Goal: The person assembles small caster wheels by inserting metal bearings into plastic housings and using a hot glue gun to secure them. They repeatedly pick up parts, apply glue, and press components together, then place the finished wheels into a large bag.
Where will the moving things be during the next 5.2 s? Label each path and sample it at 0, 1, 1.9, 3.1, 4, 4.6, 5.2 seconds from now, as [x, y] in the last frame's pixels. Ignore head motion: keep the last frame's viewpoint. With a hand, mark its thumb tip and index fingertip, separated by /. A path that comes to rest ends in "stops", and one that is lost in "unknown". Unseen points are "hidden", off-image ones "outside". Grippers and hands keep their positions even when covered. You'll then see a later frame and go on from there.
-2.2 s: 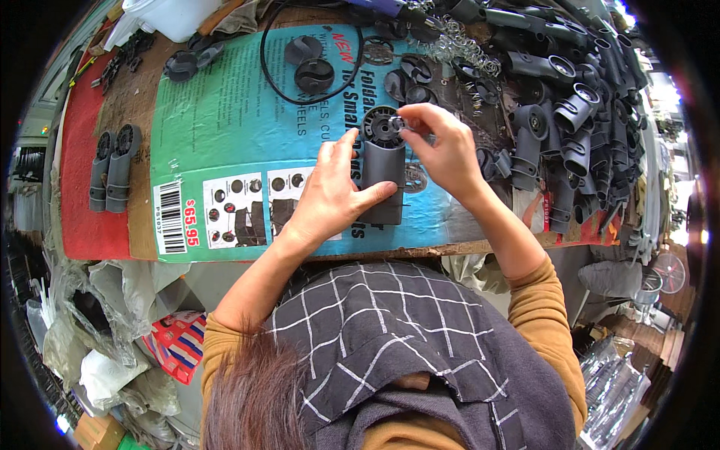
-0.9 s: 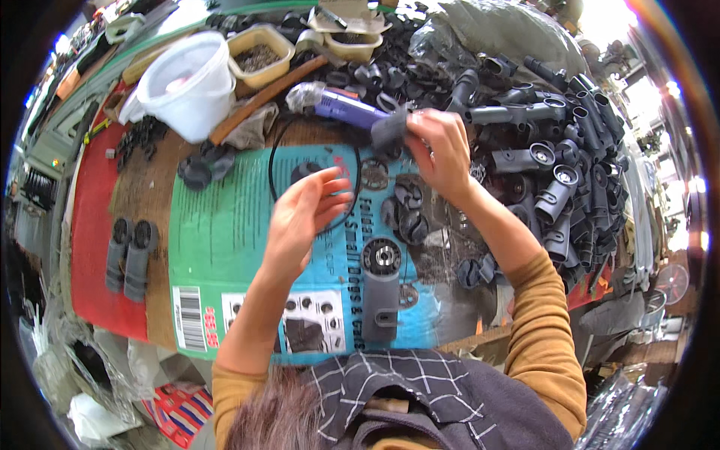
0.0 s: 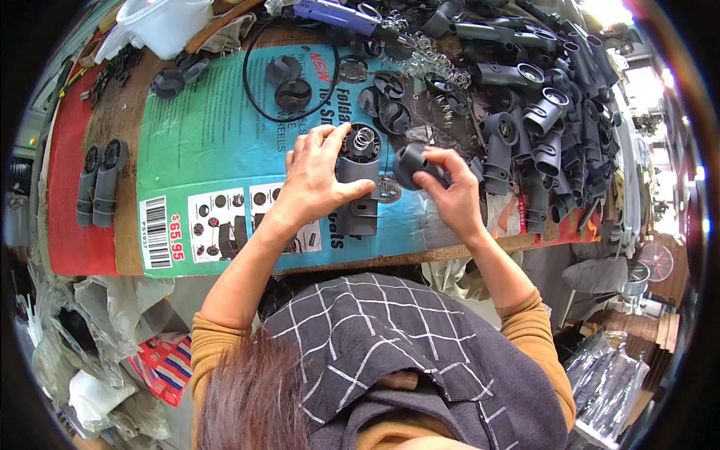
gray plastic tube housing: [359, 180] [367, 204] [381, 225] [358, 211] [361, 212] [361, 209] [365, 215]
black slotted plastic joint cap: [414, 166] [366, 159] [386, 191] hidden hidden hidden hidden
left hand: [366, 186]/[342, 124] [359, 176]/[349, 150] [386, 201]/[376, 172] [374, 183]/[361, 148] [378, 181]/[354, 143] [384, 176]/[356, 146] [378, 177]/[369, 172]
right hand: [415, 176]/[424, 156] [376, 175]/[374, 149] [383, 234]/[368, 183] [424, 105]/[426, 102] [363, 169]/[363, 164] [365, 81]/[371, 76] [354, 59]/[364, 38]

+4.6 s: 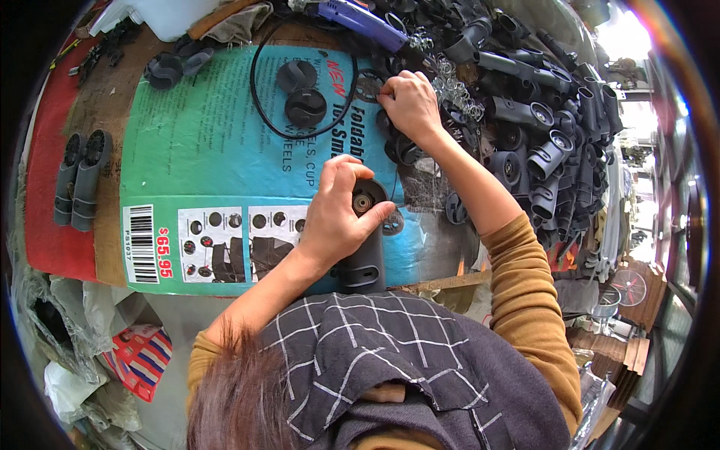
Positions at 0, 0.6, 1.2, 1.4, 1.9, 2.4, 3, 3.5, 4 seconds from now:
gray plastic tube housing: [362, 238] [362, 244] [364, 249] [358, 252] [364, 251] [360, 252] [359, 253] [358, 245] [358, 244]
purple electric screwdriver: [362, 22] [362, 22] [473, 133] [492, 163] [530, 223] [519, 253] [482, 256] [453, 227] [525, 110]
small metal screw: hidden hidden hidden hidden [382, 200] [372, 201] [366, 201] [368, 203] [366, 197]
left hand: [390, 208]/[366, 174] [383, 208]/[375, 201] [385, 203]/[377, 198] [385, 204]/[377, 201] [384, 206]/[377, 195] [381, 206]/[375, 193] [385, 208]/[375, 188] [385, 205]/[373, 169] [391, 204]/[372, 172]
right hand: [378, 98]/[384, 93] [375, 76]/[389, 55] [438, 127]/[471, 93] [461, 162]/[476, 123] [590, 262]/[548, 156] [567, 318]/[544, 178] [516, 331]/[499, 169] [483, 325]/[447, 170] [538, 84]/[462, 12]

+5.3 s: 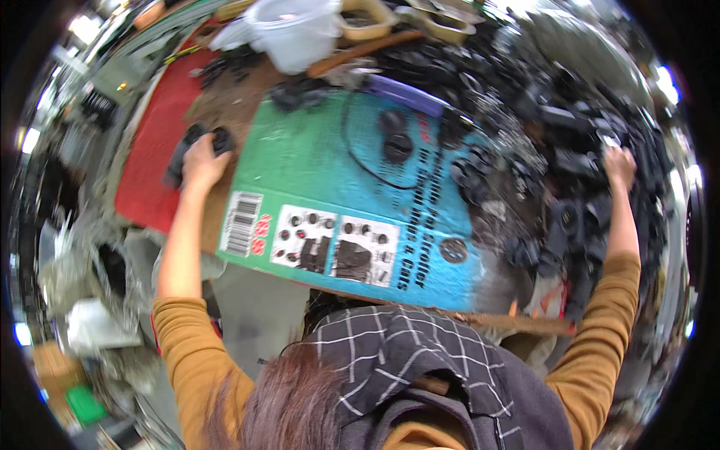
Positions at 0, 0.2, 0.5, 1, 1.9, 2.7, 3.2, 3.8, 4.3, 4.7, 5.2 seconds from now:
gray plastic tube housing: [214, 148] [224, 159] [416, 247] [431, 250] stops
black slotted plastic joint cap: hidden hidden hidden hidden hidden hidden hidden hidden [453, 56] [437, 177] [480, 233]
metal coil spring: hidden hidden hidden [455, 161] [433, 170] [437, 178] [430, 219] [438, 216] stops
left hand: [226, 154]/[210, 134] [240, 152]/[224, 119] [433, 238]/[411, 185] [451, 164]/[446, 149] [420, 170]/[420, 151] [427, 183]/[428, 169] [434, 252]/[424, 194] [430, 257]/[423, 198] [434, 227]/[422, 183] [417, 159]/[431, 167] [436, 252]/[423, 193]
right hand: [609, 145]/[613, 146] [604, 141]/[609, 140] [489, 134]/[495, 132] [458, 166]/[464, 155] [452, 171]/[440, 167] [443, 188]/[445, 171] [440, 224]/[431, 205] [518, 112]/[526, 117] [456, 65]/[465, 66] [451, 189]/[456, 159] [477, 247]/[492, 232]

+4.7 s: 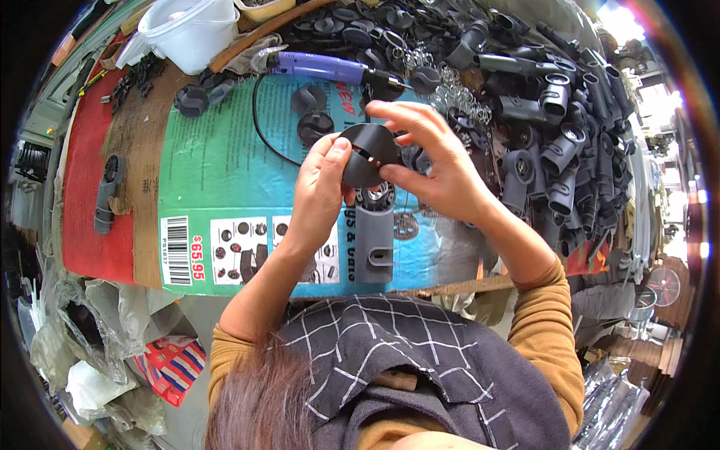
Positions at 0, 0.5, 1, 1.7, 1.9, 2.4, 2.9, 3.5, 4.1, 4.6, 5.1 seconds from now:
gray plastic tube housing: [374, 231] [376, 232] [379, 246] [377, 256] [389, 266] [408, 264] [368, 209] [373, 241] [373, 242] [374, 247] [374, 239]
black slotted plastic joint cap: [366, 155] [428, 201] [382, 198] [382, 215] [397, 234] [409, 238] hidden hidden hidden hidden hidden
left hand: [339, 139]/[358, 142] [383, 231]/[356, 171] [379, 222]/[357, 181] [385, 223]/[361, 209] [409, 220]/[386, 218] [407, 253]/[401, 206] [378, 196]/[355, 161] [380, 215]/[373, 179] [386, 214]/[370, 175] [388, 216]/[374, 175] [391, 210]/[372, 176]
right hand: [383, 166]/[384, 131] [427, 217]/[442, 198] [387, 213]/[385, 188] [383, 232]/[384, 205] [394, 252]/[406, 219] [401, 272]/[402, 226] [366, 226]/[371, 205] [469, 173]/[470, 173] [487, 172]/[490, 170] [377, 203]/[379, 199] [459, 132]/[460, 127]

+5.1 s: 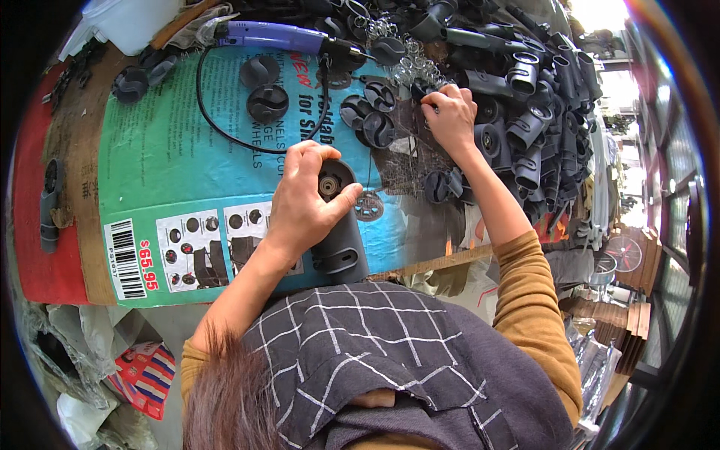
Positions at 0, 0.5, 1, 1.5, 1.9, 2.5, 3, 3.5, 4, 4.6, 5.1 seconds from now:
gray plastic tube housing: [338, 223] [338, 223] [340, 229] [341, 230] [341, 229] [340, 229] [340, 229] [341, 229] [340, 226] [338, 225] [300, 107]
purple electric screwdriver: [279, 36] [279, 36] [279, 36] outside [484, 118] [505, 182] [484, 228] [468, 221] [442, 188] outside [235, 49]
small metal screw: hidden hidden [353, 185] [353, 184] [353, 183] [352, 183] [332, 191] [333, 186] [335, 186] [332, 185] hidden
left hand: [354, 190]/[332, 153] [357, 192]/[335, 158] [355, 191]/[343, 185] [363, 189]/[346, 185] [357, 187]/[344, 184] [353, 189]/[341, 184] [346, 195]/[336, 183] [346, 195]/[337, 173] [344, 192]/[336, 156] [354, 185]/[337, 158] [273, 72]/[257, 49]
right hand: [421, 105]/[422, 100] [408, 93]/[411, 89] [329, 110]/[335, 98] [331, 39]/outside [429, 129]/[440, 91] [554, 212]/[507, 108] [488, 312]/[486, 137] [458, 296]/[453, 127] [430, 291]/[406, 135] [249, 32]/outside [300, 145]/[318, 67]

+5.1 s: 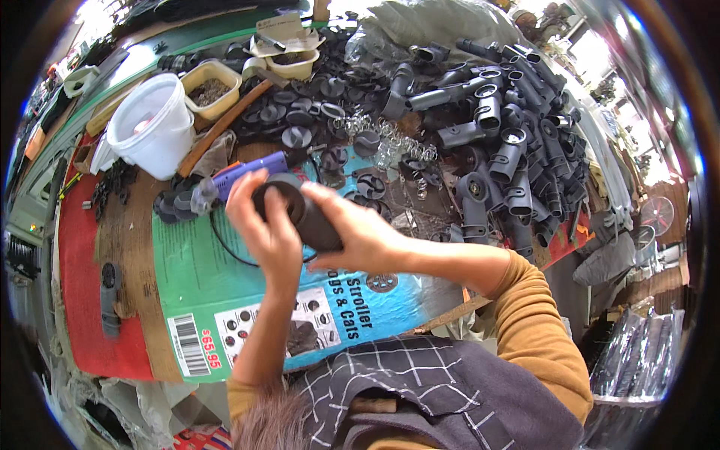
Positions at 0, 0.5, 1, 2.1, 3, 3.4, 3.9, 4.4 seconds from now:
gray plastic tube housing: [306, 217] [456, 73] hidden hidden hidden hidden hidden hidden
gray plastic tube housing: [110, 299] [113, 293] [146, 286] [365, 294] [359, 289] stops
black slotted plastic joint cap: hidden hidden hidden hidden hidden hidden [353, 207] [396, 261]
left hand: [279, 197]/[263, 180] [122, 299]/[97, 276] [156, 298]/[125, 257] [369, 290]/[334, 244] [373, 305]/[334, 259] [376, 306]/[335, 262] [357, 249]/[329, 219] [363, 286]/[325, 238]
right hand: [314, 244]/[312, 182] [455, 74]/[465, 70] [399, 139]/[403, 134] [359, 258]/[349, 229] [330, 69]/[334, 71] [334, 43]/[326, 35] [380, 205]/[376, 184] [402, 267]/[404, 247]

